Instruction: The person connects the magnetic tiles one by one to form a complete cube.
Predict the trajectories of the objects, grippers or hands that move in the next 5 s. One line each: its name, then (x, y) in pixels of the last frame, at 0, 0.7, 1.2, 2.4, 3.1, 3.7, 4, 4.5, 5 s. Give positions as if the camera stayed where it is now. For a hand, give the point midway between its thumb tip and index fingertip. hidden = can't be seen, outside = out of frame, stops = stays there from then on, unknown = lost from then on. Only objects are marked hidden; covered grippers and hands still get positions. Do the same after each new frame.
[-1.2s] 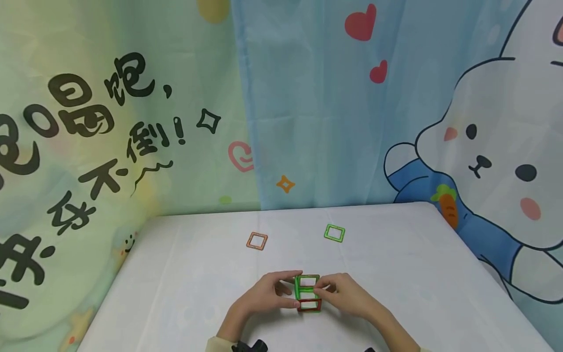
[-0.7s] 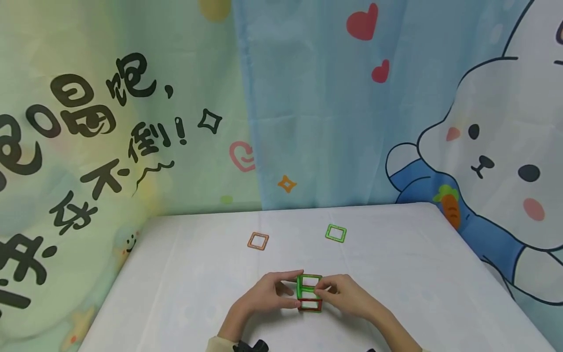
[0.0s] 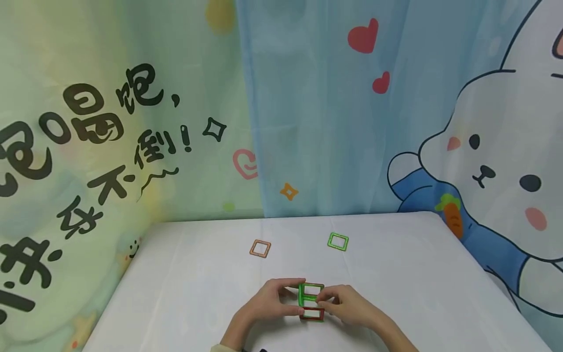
green square magnetic tile: (338, 242) (338, 242) (338, 242) (338, 242) (339, 241) (339, 243) (336, 247) (333, 261) (329, 280)
right hand: (332, 295) (335, 292) (348, 277) (360, 239) (359, 238) (358, 238) (354, 243) (349, 259) (344, 280)

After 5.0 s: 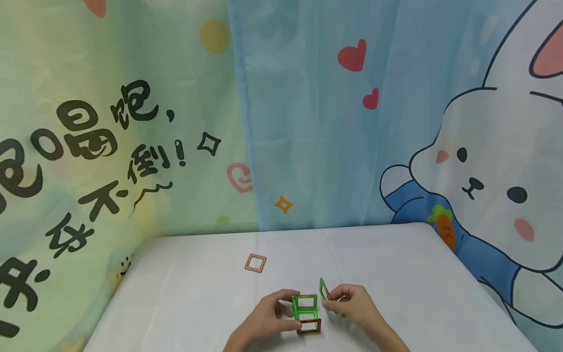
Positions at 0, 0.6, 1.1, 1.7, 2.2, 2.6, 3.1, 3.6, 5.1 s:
green square magnetic tile: (325, 293) (323, 306) (323, 308) stops
right hand: (340, 293) (338, 304) (339, 309) (338, 309) (337, 311) (337, 310) (335, 311) stops

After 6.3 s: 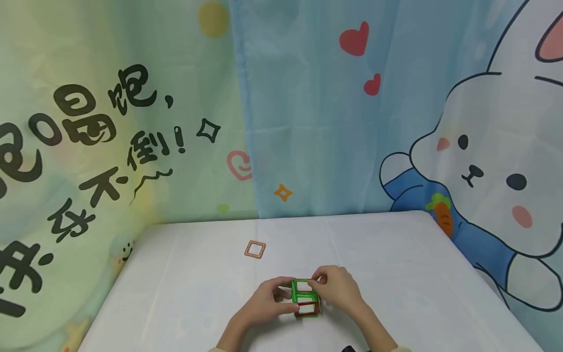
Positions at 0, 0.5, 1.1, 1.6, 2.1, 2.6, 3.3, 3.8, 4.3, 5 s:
green and red magnetic tile assembly: (305, 298) (305, 298) (305, 297) (300, 292) stops
green square magnetic tile: (318, 297) (318, 297) (317, 294) (312, 288) (312, 289) (312, 289) (311, 288) stops
left hand: (316, 285) (316, 284) (314, 285) (309, 279) (309, 279) (307, 280) (288, 267) (269, 246) stops
right hand: (326, 275) (327, 276) (329, 288) (324, 280) (324, 281) (323, 284) (322, 284) (321, 284) (322, 281) (322, 286)

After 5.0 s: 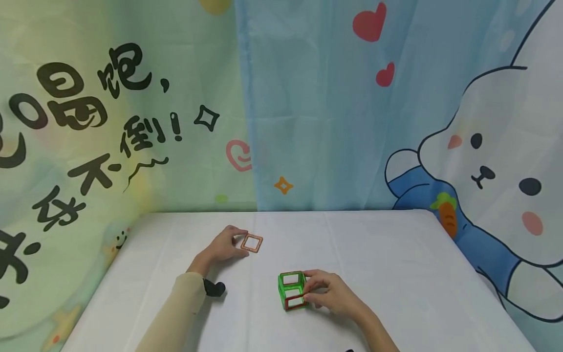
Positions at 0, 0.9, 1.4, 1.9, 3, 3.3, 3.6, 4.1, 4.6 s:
orange square magnetic tile: (252, 242) (250, 243) (256, 253) (273, 260) (290, 273) (290, 276) stops
left hand: (269, 238) (267, 239) (273, 248) (288, 255) (303, 266) (304, 271) (304, 273) stops

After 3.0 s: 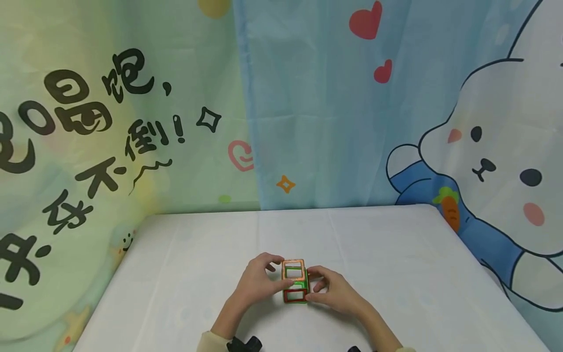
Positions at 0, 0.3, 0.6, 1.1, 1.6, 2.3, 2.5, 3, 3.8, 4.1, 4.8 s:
left hand: (307, 263) (308, 268) (308, 270) (307, 270) (306, 273) (306, 274) (306, 275) (306, 275) (302, 279) stops

